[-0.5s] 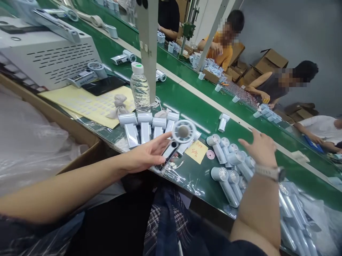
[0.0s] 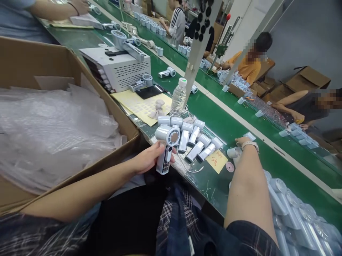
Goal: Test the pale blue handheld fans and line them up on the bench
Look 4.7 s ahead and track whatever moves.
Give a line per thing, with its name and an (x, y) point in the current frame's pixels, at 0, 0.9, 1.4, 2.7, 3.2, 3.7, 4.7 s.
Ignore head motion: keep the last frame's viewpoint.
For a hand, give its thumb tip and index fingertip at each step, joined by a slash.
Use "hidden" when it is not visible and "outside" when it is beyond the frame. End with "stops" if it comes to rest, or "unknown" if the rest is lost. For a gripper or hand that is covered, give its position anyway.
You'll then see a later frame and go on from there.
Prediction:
pale blue handheld fan: (166, 146) (176, 137) (167, 130) (164, 129) (184, 145) (186, 147) (182, 145)
pale blue handheld fan: (231, 137) (190, 138) (182, 126) (177, 124) (217, 159) (208, 159) (203, 160)
white charging cable: (191, 169) (191, 170) (169, 165) (187, 162) hidden hidden hidden
left hand: (166, 146)/(170, 151) (171, 132)/(184, 141) (153, 123)/(173, 134) (157, 131)/(175, 132) (184, 150)/(189, 149) (187, 165)/(186, 153) (185, 156)/(182, 149)

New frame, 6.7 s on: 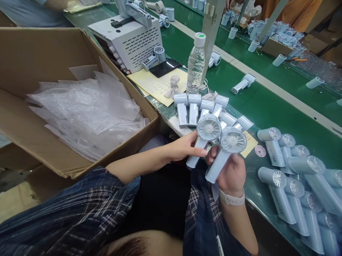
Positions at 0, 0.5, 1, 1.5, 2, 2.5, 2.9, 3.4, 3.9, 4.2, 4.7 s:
pale blue handheld fan: (204, 139) (211, 139) (210, 139) (198, 157) (190, 142) (178, 119) (252, 151) (249, 169) stops
pale blue handheld fan: (227, 151) (235, 149) (229, 149) (226, 168) (250, 174) (283, 182) (253, 170) (260, 168) (264, 179) stops
pale blue handheld fan: (243, 124) (243, 124) (243, 124) (243, 124) (243, 124) (243, 124) (243, 124) (243, 124) (254, 131) (269, 118) (159, 160)
pale blue handheld fan: (244, 83) (244, 83) (244, 83) (244, 83) (244, 83) (244, 83) (244, 83) (244, 83) (244, 83) (244, 83) (291, 100)
left hand: (209, 153)/(209, 143) (207, 146)/(205, 135) (206, 148)/(201, 136) (200, 150)/(204, 146) unknown
right hand: (234, 149)/(219, 152) (245, 152)/(236, 141) (235, 150)/(233, 135) (210, 173)/(229, 160) unknown

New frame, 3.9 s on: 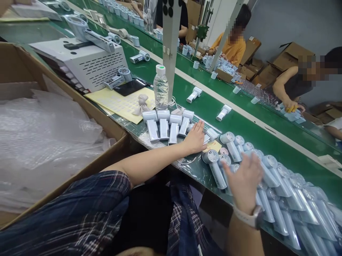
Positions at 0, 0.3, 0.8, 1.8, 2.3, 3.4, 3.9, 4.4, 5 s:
pale blue handheld fan: (209, 135) (193, 128) (149, 159) (186, 143) (165, 128) hidden (148, 123) (151, 127) (157, 131)
pale blue handheld fan: (223, 112) (223, 112) (227, 113) (204, 118) (177, 123) hidden (160, 118) (163, 121) (167, 124)
white charging cable: (186, 162) (186, 162) (186, 162) (186, 159) (185, 158) (166, 156) (164, 153) (167, 153) (171, 155)
left hand: (207, 144)/(203, 134) (195, 152)/(191, 133) (153, 153)/(160, 153) (184, 137)/(193, 146) (156, 124)/(176, 128) unknown
right hand: (223, 158)/(240, 150) (220, 116)/(223, 116) (213, 116)/(216, 115) unknown

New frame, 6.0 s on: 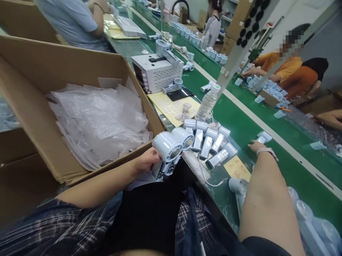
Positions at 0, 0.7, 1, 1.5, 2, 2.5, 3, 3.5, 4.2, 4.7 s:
pale blue handheld fan: (165, 153) (177, 150) (195, 172) (203, 156) (197, 156) (198, 158) (194, 158) (191, 154) (191, 154) (200, 162)
pale blue handheld fan: (180, 146) (191, 146) (232, 187) (234, 190) (219, 165) (218, 170) (216, 170) (215, 168) (213, 169) (215, 174)
pale blue handheld fan: (262, 138) (213, 135) stops
left hand: (157, 157)/(169, 153) (172, 152)/(184, 153) (190, 176)/(203, 159) (205, 172)/(203, 158) (198, 173)/(197, 160) (197, 176)/(198, 163) (195, 174)/(197, 163) (194, 165)/(191, 158) (196, 166)/(191, 153) (193, 166)/(195, 159)
right hand: (243, 137)/(247, 135) (201, 157)/(208, 142) (214, 191)/(225, 179) (217, 189)/(218, 185) (219, 179)/(213, 170) (210, 182)/(212, 170) (208, 181)/(211, 170) (209, 177)/(210, 170) (217, 174)/(208, 172) (218, 176)/(210, 170)

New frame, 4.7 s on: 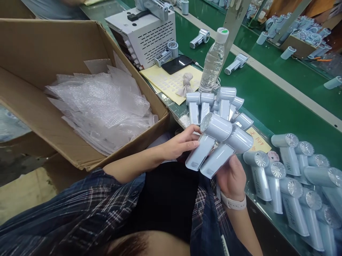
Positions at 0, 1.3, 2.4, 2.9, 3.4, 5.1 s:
pale blue handheld fan: (209, 138) (205, 141) (179, 125) (156, 112) hidden hidden
pale blue handheld fan: (229, 149) (221, 151) (272, 179) (320, 205) (272, 178) hidden
pale blue handheld fan: (226, 101) (226, 101) (226, 101) (226, 101) (226, 101) (168, 134)
right hand: (232, 152)/(222, 146) (225, 146)/(218, 144) unknown

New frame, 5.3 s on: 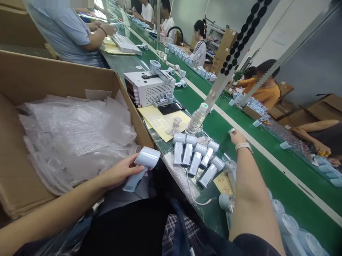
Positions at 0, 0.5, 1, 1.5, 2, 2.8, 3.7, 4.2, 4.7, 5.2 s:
pale blue handheld fan: (143, 166) (185, 159) (175, 156) (177, 156) (176, 156) (176, 163) (190, 181) (192, 191) (187, 175) (186, 175)
pale blue handheld fan: (232, 132) (199, 165) (190, 156) (192, 154) (188, 154) (191, 158) (205, 186) (206, 202) (236, 231) (233, 224)
white charging cable: (198, 202) (195, 201) (192, 200) (175, 193) (180, 193) (186, 192) hidden hidden (202, 203) (202, 203)
left hand: (148, 165)/(148, 161) (178, 152)/(194, 156) (160, 150)/(181, 158) (162, 152)/(183, 160) (162, 151)/(181, 160) (160, 166)/(183, 170) (185, 177)/(203, 185) (192, 189)/(200, 201) (188, 168)/(194, 181) (190, 174)/(191, 178)
right hand: (229, 133)/(229, 133) (195, 199)/(186, 185) (204, 192)/(203, 193) (176, 192)/(173, 194) (180, 190)/(174, 198) (187, 190)/(180, 197) (198, 202)/(201, 177) (198, 198)/(219, 178) (225, 229)/(247, 225) (222, 219)/(243, 212)

